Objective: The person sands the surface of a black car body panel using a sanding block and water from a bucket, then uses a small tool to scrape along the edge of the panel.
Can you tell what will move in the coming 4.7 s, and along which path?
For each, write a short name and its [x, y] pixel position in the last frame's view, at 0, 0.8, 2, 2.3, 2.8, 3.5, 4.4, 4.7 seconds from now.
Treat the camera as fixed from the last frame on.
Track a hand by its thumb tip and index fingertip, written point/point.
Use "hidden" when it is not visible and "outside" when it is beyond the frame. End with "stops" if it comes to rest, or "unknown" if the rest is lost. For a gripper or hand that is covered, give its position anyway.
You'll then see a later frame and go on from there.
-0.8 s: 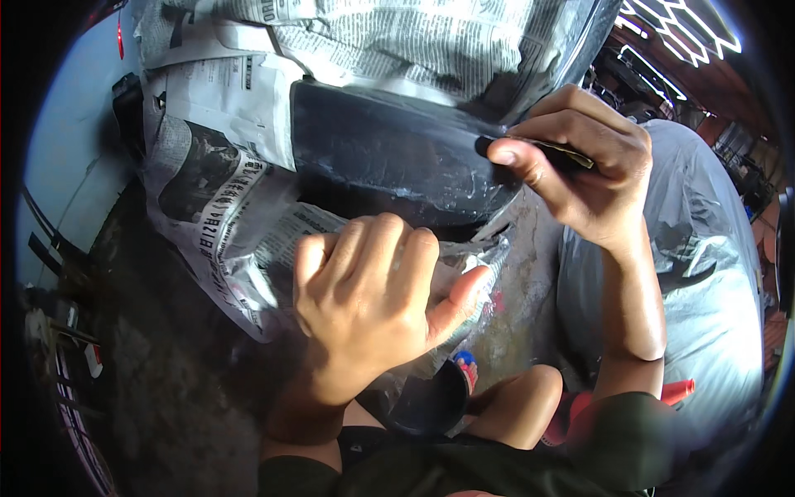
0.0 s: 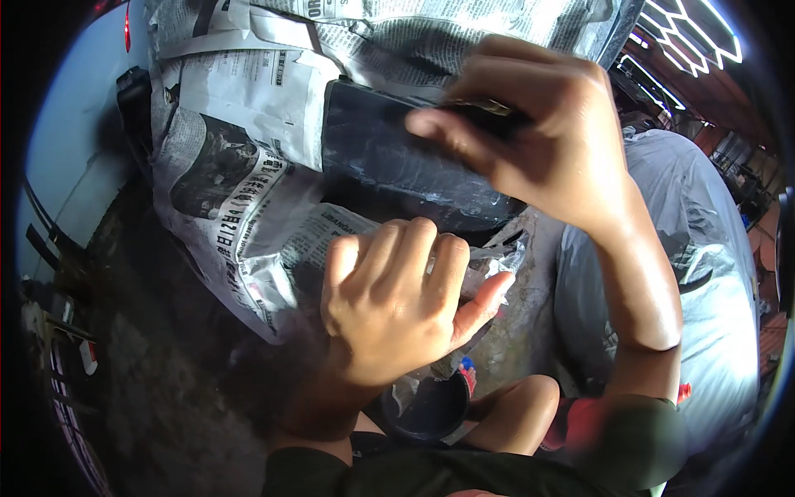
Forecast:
black sanding block with sandpaper: [484, 119] [460, 126] [437, 327] [538, 159] [525, 148] [512, 141] [541, 150] [571, 166]
left hand: [493, 278]/[444, 257] [491, 289]/[443, 262] [445, 285]/[470, 171] [442, 260]/[439, 238] [467, 258]/[436, 247] [486, 265]/[444, 256] [485, 263]/[444, 251] [479, 263]/[447, 250]
right hand: [433, 122]/[464, 105] [434, 148]/[475, 122] [433, 329]/[440, 325] [518, 166]/[530, 145] [488, 162]/[503, 141] [481, 155]/[495, 133] [504, 173]/[513, 145] [542, 177]/[549, 161]

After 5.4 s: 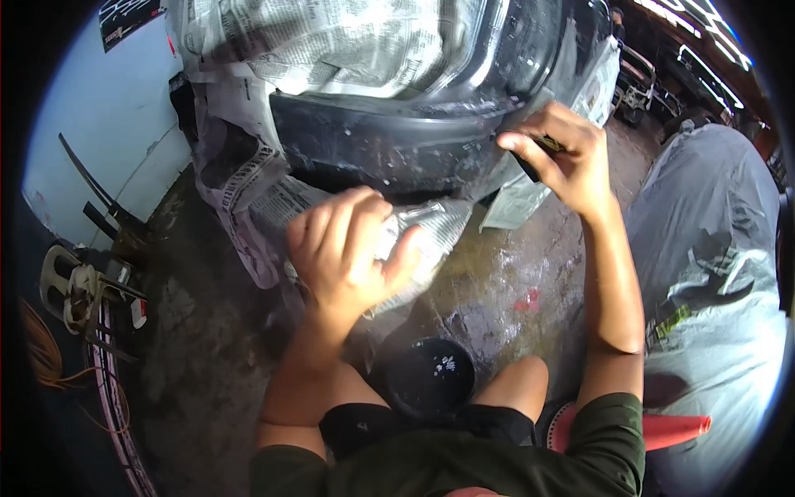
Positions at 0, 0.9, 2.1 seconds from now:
black sanding block with sandpaper: [537, 152] [446, 342] [487, 111]
left hand: [417, 228]/[383, 208] [400, 272]/[407, 157] [384, 223]/[350, 199]
right hand: [505, 144]/[518, 137] [438, 342]/[443, 341] [453, 142]/[476, 106]

